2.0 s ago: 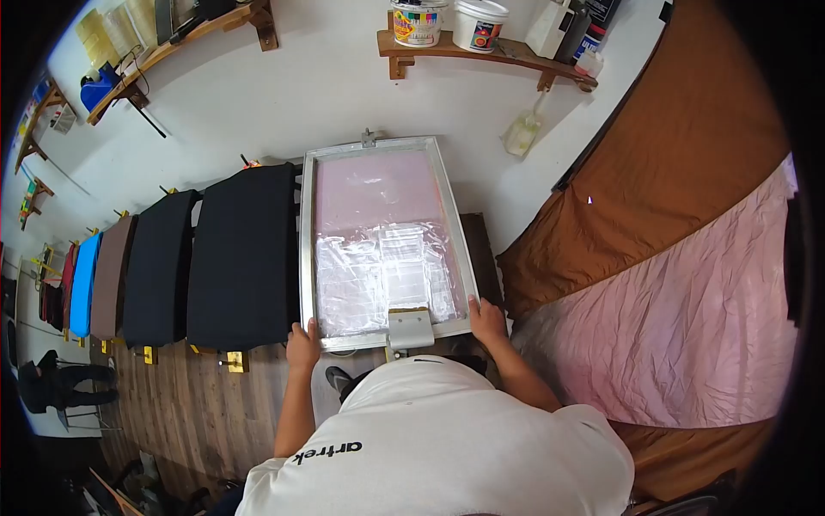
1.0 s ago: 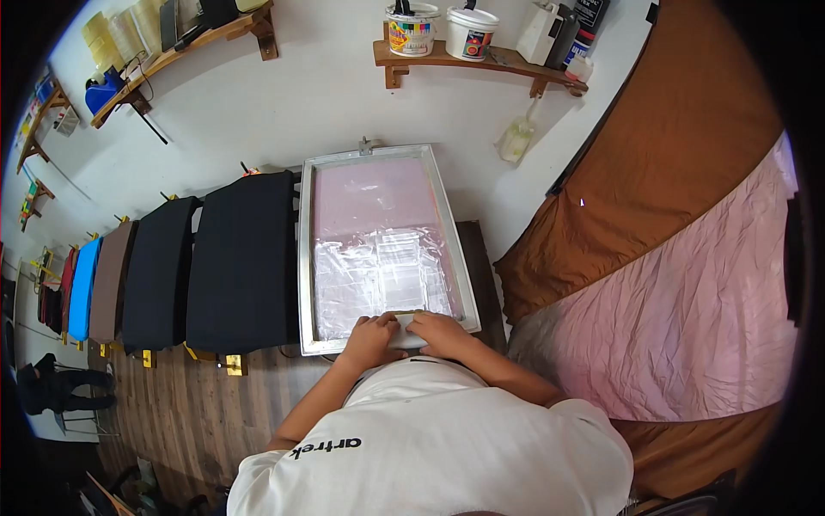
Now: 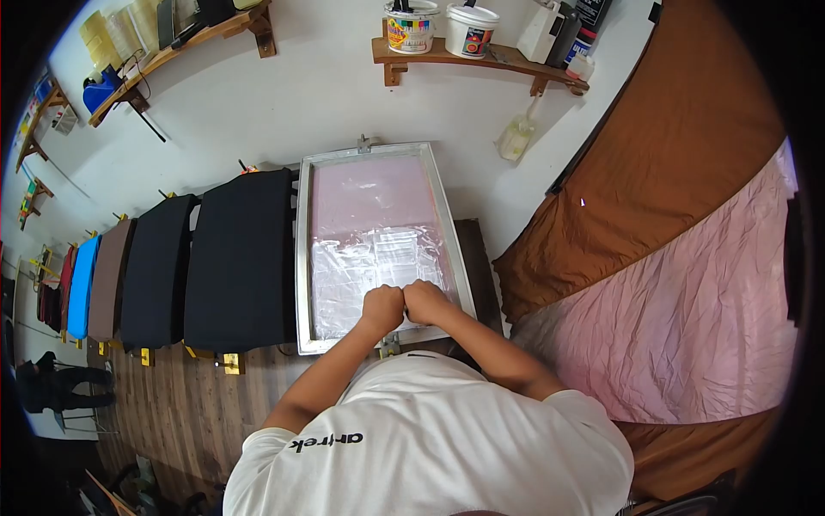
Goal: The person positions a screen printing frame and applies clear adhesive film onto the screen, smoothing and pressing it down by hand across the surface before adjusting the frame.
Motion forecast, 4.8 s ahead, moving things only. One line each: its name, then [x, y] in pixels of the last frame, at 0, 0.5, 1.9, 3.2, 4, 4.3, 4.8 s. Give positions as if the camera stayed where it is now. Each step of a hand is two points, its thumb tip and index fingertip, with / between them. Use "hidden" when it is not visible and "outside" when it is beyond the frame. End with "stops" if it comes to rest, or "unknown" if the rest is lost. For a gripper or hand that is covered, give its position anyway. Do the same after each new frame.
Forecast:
small metal-handled squeegee: [404, 307] [403, 299] [403, 300] [400, 283] [398, 270] [402, 302] [398, 275]
left hand: [397, 307]/[394, 305] [391, 302]/[392, 299] [397, 302]/[392, 298] [399, 288]/[394, 284] [395, 278]/[386, 274] [399, 307]/[389, 303] [395, 279]/[389, 274]
right hand: [413, 310]/[412, 304] [417, 303]/[411, 296] [412, 304]/[409, 295] [410, 289]/[409, 284] [410, 277]/[407, 270] [414, 305]/[411, 300] [407, 278]/[403, 272]

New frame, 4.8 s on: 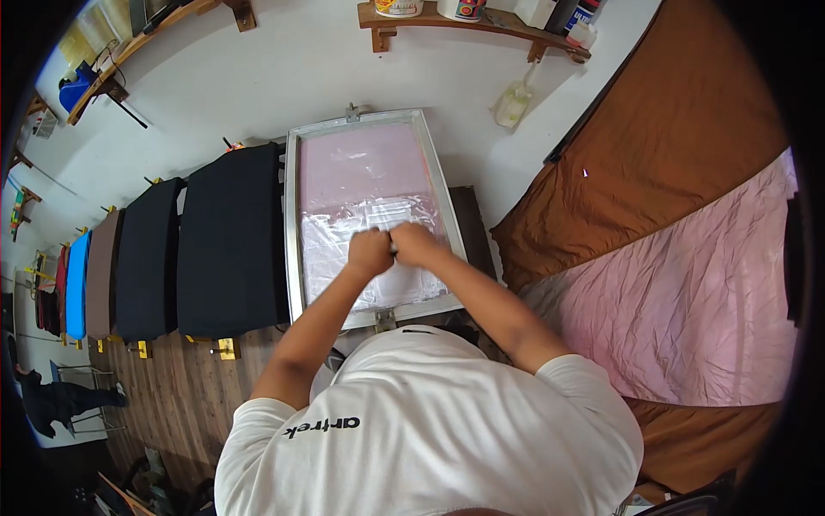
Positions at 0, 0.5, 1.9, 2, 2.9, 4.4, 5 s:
small metal-handled squeegee: [392, 248] [390, 237] [393, 265] [389, 241] [390, 246] stops
left hand: [389, 253]/[383, 248] [387, 245]/[380, 239] [389, 277]/[381, 272] [384, 250]/[377, 246] [385, 257]/[380, 250] stops
right hand: [401, 252]/[397, 245] [400, 243]/[397, 236] [407, 272]/[402, 266] [399, 246]/[395, 240] [405, 260]/[401, 253] stops

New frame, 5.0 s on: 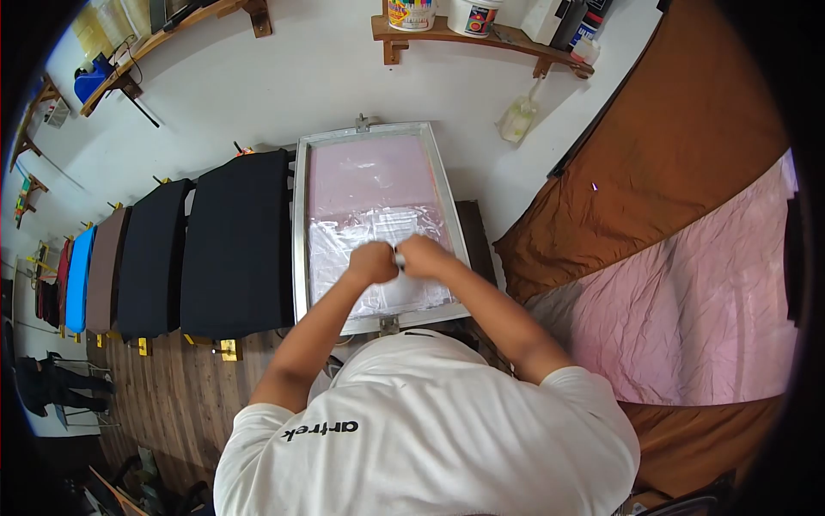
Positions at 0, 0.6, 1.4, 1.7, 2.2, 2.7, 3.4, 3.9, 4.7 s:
small metal-handled squeegee: [398, 259] [403, 301] [407, 290] [399, 251] [404, 291] [407, 298] [406, 290] [400, 262] [399, 255]
left hand: [391, 268]/[387, 263] [397, 306]/[392, 300] [405, 302]/[396, 293] [395, 254]/[388, 251] [396, 298]/[391, 293] [401, 300]/[397, 297] [395, 293]/[391, 291] [392, 271]/[390, 268] [390, 264]/[386, 259]
right hand: [409, 265]/[405, 259] [411, 307]/[409, 297] [415, 297]/[413, 288] [406, 257]/[405, 250] [415, 297]/[413, 290] [415, 298]/[411, 291] [414, 293]/[414, 286] [408, 273]/[405, 265] [407, 264]/[406, 256]

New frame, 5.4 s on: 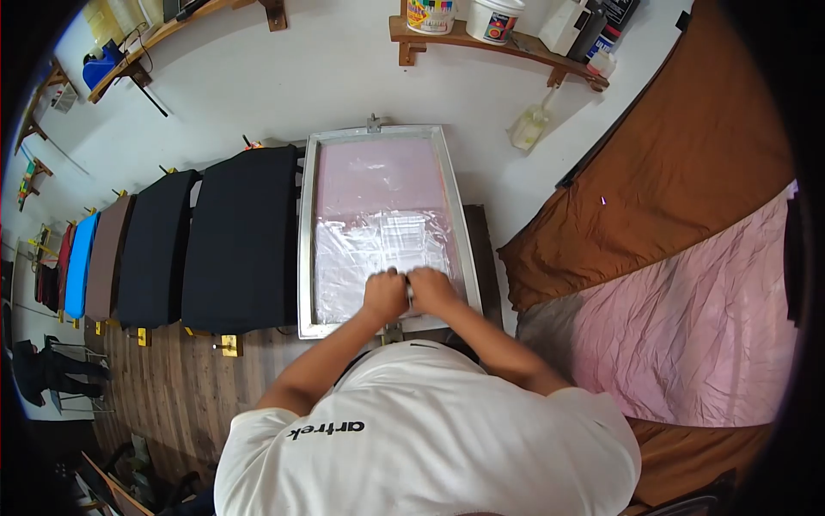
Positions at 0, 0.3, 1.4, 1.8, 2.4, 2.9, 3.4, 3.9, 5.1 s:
small metal-handled squeegee: [409, 292] [408, 290] [407, 281] [407, 256] [409, 295] [412, 302] [407, 258] [409, 269] [412, 300]
left hand: [403, 294]/[400, 287] [398, 298]/[394, 292] [399, 284]/[399, 280] [400, 261]/[397, 256] [400, 303]/[396, 299] [401, 306]/[400, 299] [395, 266]/[393, 262] [400, 274]/[397, 269] [400, 307]/[399, 300]
right hand: [415, 293]/[413, 284] [419, 297]/[415, 288] [416, 284]/[412, 278] [419, 262]/[415, 257] [422, 305]/[419, 297] [419, 306]/[417, 298] [417, 267]/[415, 261] [419, 273]/[415, 268] [419, 308]/[417, 298]

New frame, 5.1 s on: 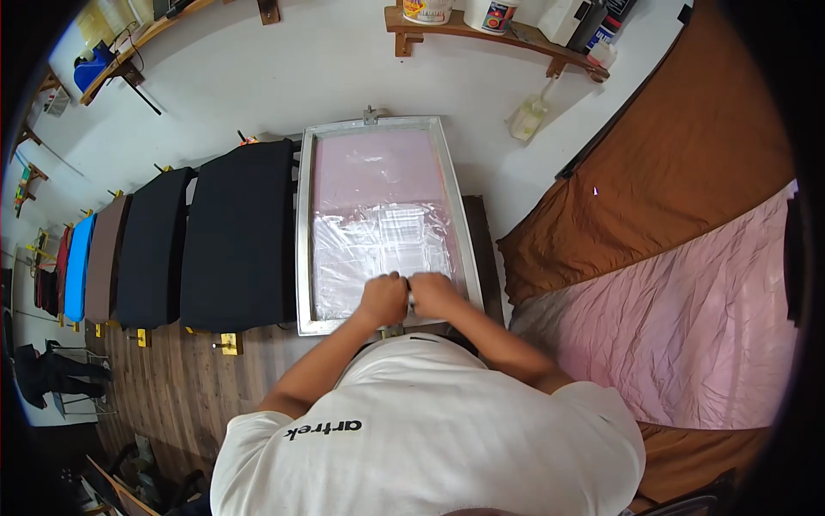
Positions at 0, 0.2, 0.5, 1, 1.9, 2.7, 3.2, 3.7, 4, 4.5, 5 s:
small metal-handled squeegee: [411, 298] [411, 313] stops
left hand: [400, 302]/[398, 295] [403, 323]/[401, 304] [407, 338]/[400, 307] outside/[162, 504] outside unknown
right hand: [418, 303]/[416, 293] [419, 320]/[417, 303] [417, 332]/[412, 304] [481, 272]/[493, 269] [474, 278]/[477, 289] [475, 279]/[476, 290] [476, 278]/[477, 289] [479, 277]/[487, 274] [642, 242]/[637, 238] unknown

